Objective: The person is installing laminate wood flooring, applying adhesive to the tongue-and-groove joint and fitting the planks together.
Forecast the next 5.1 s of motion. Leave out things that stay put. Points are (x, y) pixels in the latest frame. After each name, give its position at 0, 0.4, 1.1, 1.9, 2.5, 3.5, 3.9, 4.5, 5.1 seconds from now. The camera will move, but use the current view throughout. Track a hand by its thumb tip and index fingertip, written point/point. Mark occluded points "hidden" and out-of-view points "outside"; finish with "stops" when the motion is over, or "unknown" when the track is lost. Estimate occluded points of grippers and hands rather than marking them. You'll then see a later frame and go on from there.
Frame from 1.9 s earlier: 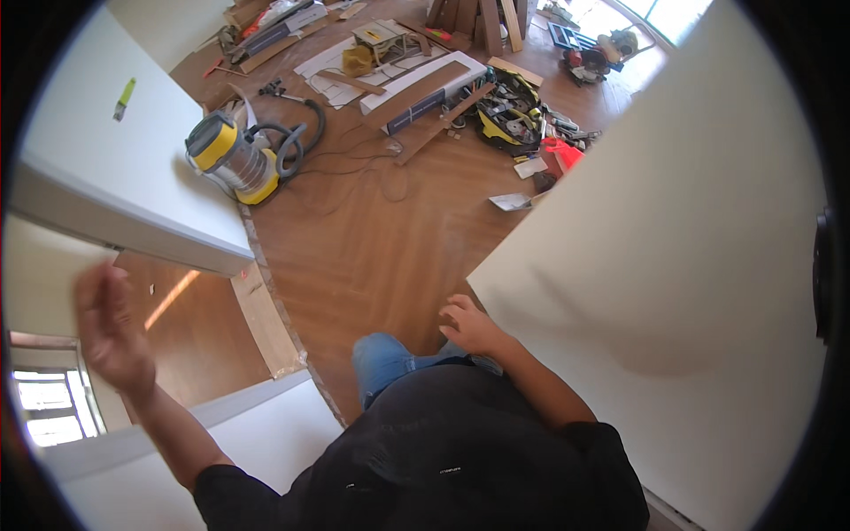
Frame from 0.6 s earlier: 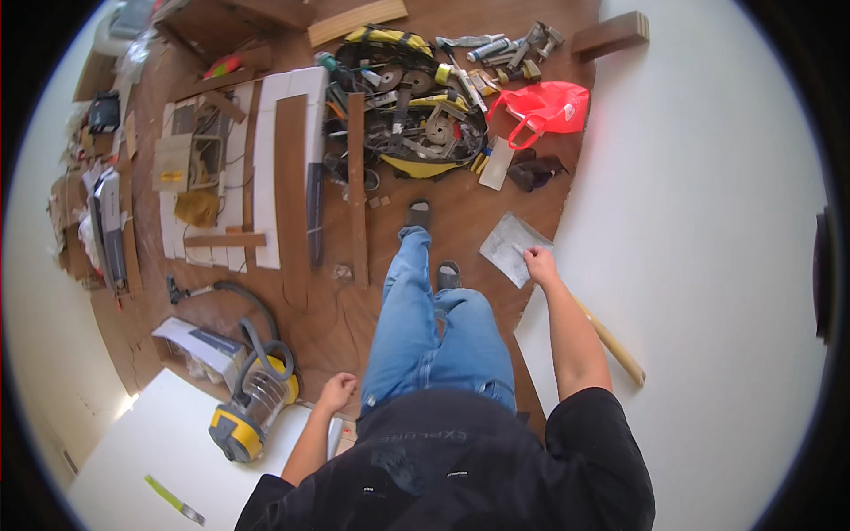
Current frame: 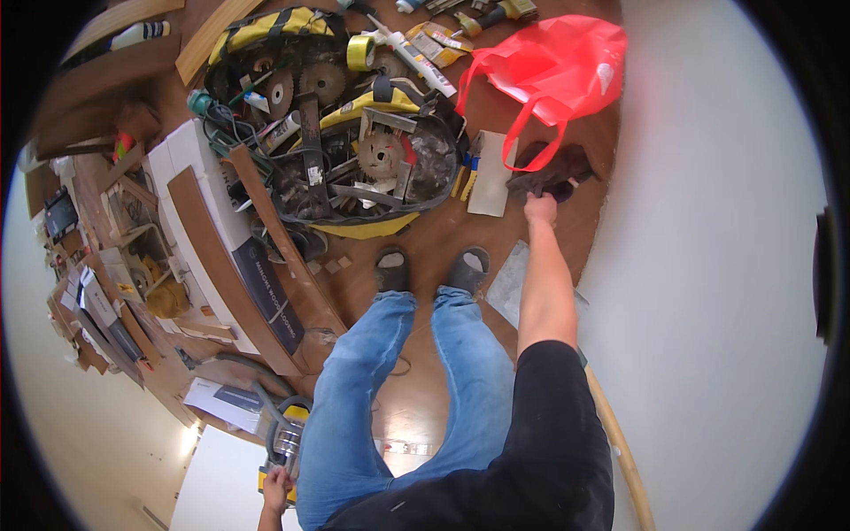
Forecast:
purple and grey cloth: (552, 171) (543, 336) outside outside (640, 519) (663, 506) (645, 521) (594, 530) outside
left hand: (281, 468)/(285, 471) (272, 436)/(297, 412) outside outside (645, 530)/(651, 520) (678, 493)/(679, 491) (649, 519)/(647, 517) (605, 526)/(602, 526) (607, 504)/(607, 501)
right hand: (523, 193)/(539, 196) (586, 356)/(592, 340) outside outside outside/(564, 529) (656, 524)/(657, 522) (646, 527)/(645, 524) outside outside/(572, 530)

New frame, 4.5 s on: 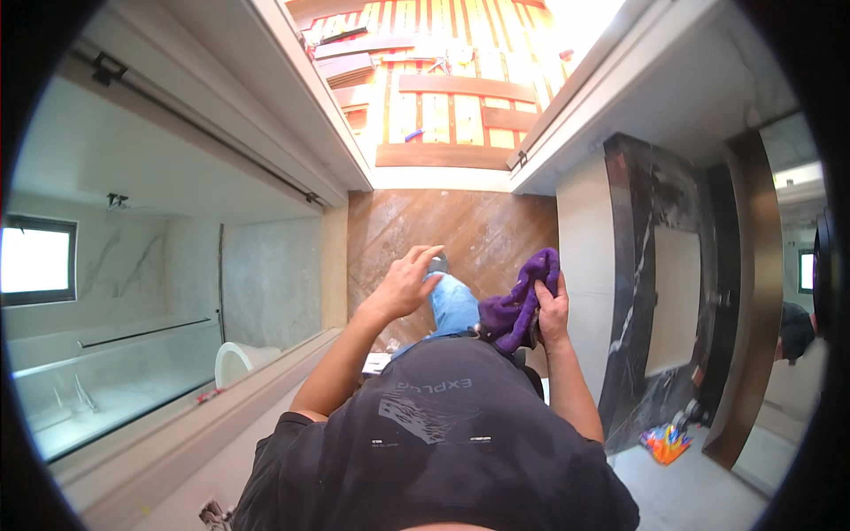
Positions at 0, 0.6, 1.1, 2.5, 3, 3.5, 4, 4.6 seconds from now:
purple and grey cloth: (518, 305) (513, 147) (519, 128) (458, 9) outside outside outside outside
left hand: (442, 278)/(440, 249) (369, 199)/(367, 197) (376, 149)/(374, 151) (401, 46)/(403, 46) (366, 43)/(366, 45) (315, 36)/(316, 41) (248, 29)/(246, 31) (217, 39)/(220, 40)
right hand: (535, 287)/(540, 266) (501, 134)/(506, 124) (519, 122)/(521, 116) (459, 7)/(461, 13) outside outside outside outside

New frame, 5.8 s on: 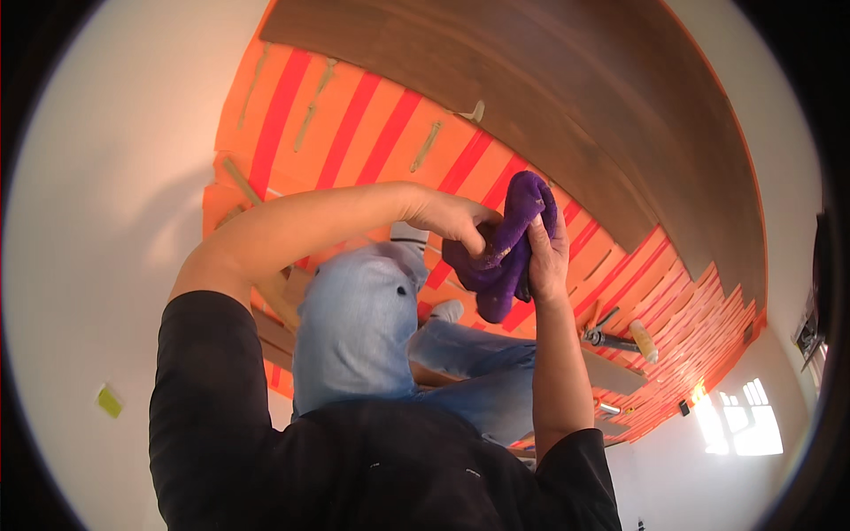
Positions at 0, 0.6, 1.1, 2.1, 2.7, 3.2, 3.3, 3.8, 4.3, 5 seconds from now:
purple and grey cloth: (507, 250) (473, 198) (455, 227) (459, 234) stops
left hand: (485, 258)/(502, 249) (474, 209)/(480, 204) (451, 234)/(454, 232) (455, 236)/(449, 227) stops
right hand: (534, 211)/(529, 190) (476, 172)/(475, 160) (477, 149)/(464, 115) (462, 161)/(450, 129) (497, 136)/(492, 105) (499, 139)/(477, 115) (489, 152)/(470, 125) (492, 173)/(474, 146) (506, 135)/(485, 107) (498, 190)/(482, 162)

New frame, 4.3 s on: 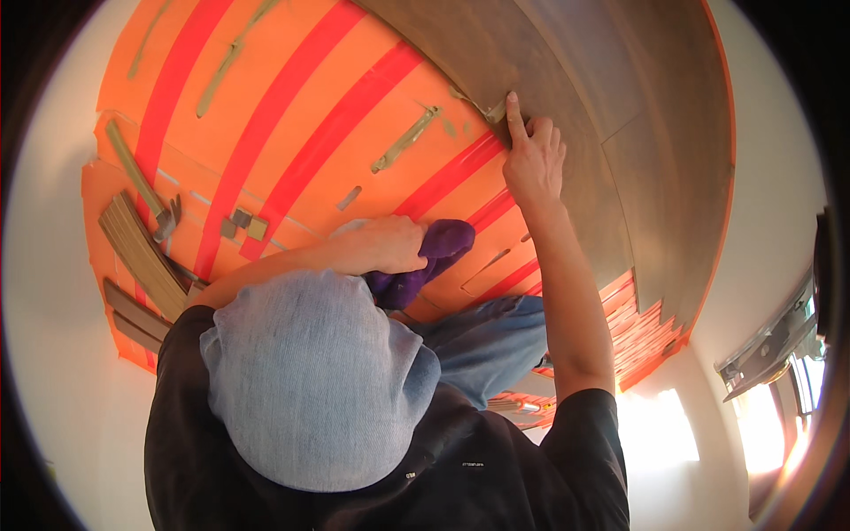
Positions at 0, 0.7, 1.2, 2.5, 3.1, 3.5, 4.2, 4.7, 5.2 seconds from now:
purple and grey cloth: (428, 260) (427, 261) (430, 260) (429, 259) (430, 262) (427, 263) (434, 255) (530, 221) (535, 175)
left hand: (420, 262)/(413, 235) (420, 262)/(410, 242) (421, 263)/(406, 247) (421, 262)/(411, 239) (420, 262)/(413, 240) (420, 262)/(409, 244) (430, 257)/(434, 231) (524, 210)/(530, 210) (536, 167)/(544, 166)
right hand: (523, 144)/(509, 100) (489, 212)/(480, 171) (477, 149)/(477, 104) (473, 192)/(465, 150) (516, 145)/(509, 101) (503, 165)/(484, 125) (487, 221)/(489, 200) (533, 140)/(539, 128) (525, 89)/(540, 82)

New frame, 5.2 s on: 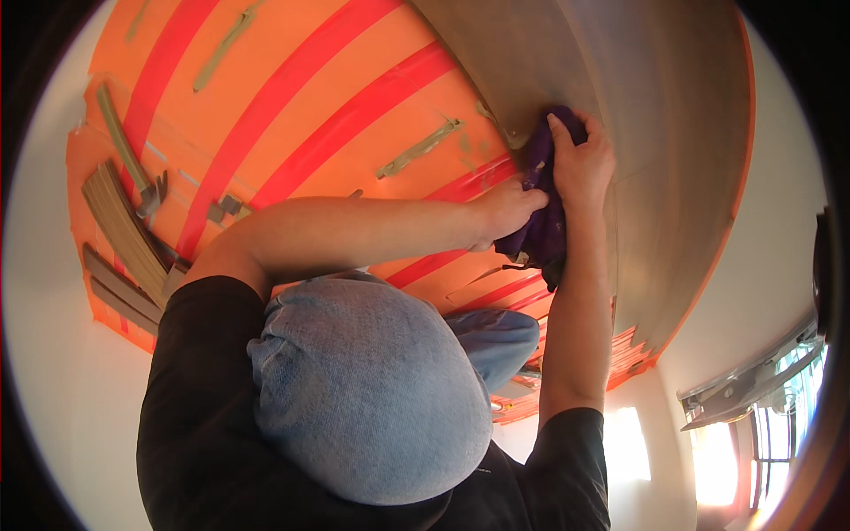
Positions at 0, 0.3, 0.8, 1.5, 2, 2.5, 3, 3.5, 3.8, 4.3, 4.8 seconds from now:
purple and grey cloth: (543, 206) (540, 206) (528, 218) (542, 291) (506, 297) (503, 309) (484, 257) (501, 297) (491, 271) (481, 208) (482, 218)
left hand: (546, 199)/(553, 197) (541, 199)/(548, 203) (525, 213)/(536, 218) (535, 301)/(524, 291) (529, 300)/(522, 269) (535, 283)/(546, 254) (492, 218)/(518, 208) (456, 255)/(476, 238) (465, 293)/(477, 280) (489, 228)/(497, 248) (495, 240)/(503, 255)
right hand: (553, 116)/(569, 111) (547, 114)/(563, 112) (528, 129)/(543, 126) (587, 229)/(562, 219) (586, 278)/(557, 243) (507, 318)/(489, 288) (501, 302)/(491, 277) (581, 289)/(573, 270) (548, 231)/(543, 211) (504, 134)/(519, 115) (510, 144)/(519, 127)

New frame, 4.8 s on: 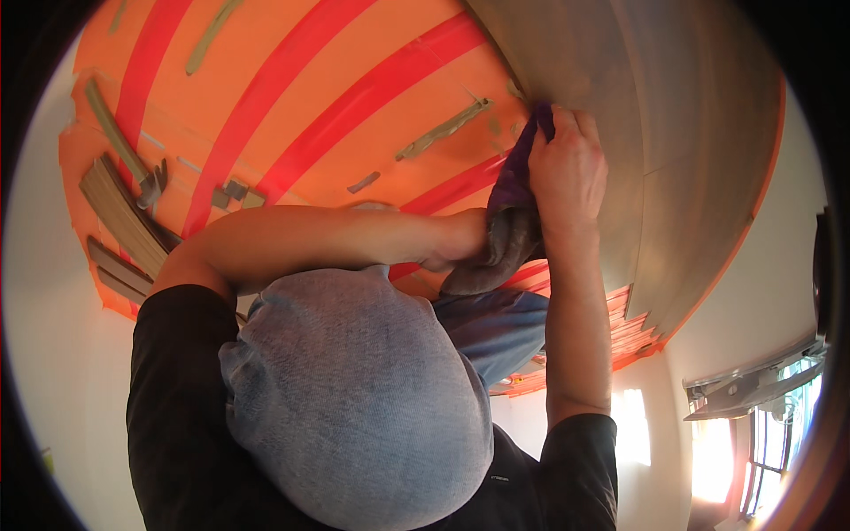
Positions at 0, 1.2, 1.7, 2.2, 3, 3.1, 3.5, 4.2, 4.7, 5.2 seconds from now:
purple and grey cloth: (510, 206) (535, 280) (552, 230) (545, 258) (532, 259) (527, 238) (501, 240) (468, 293) (141, 322) (151, 294)
left hand: (522, 231)/(529, 245) (530, 283)/(539, 245) (546, 256)/(550, 235) (547, 276)/(556, 266) (536, 268)/(545, 254) (526, 246)/(538, 234) (509, 237)/(516, 242) (496, 316)/(516, 273) (94, 351)/(105, 298) (116, 263)/(131, 242)
right hand: (543, 129)/(554, 110) (594, 234)/(601, 192) (562, 127)/(573, 116) (559, 154)/(565, 154) (557, 155)/(562, 157) (552, 122)/(556, 125) (545, 135)/(547, 138) (470, 299)/(531, 280) (479, 282)/(490, 258) (484, 295)/(495, 278)

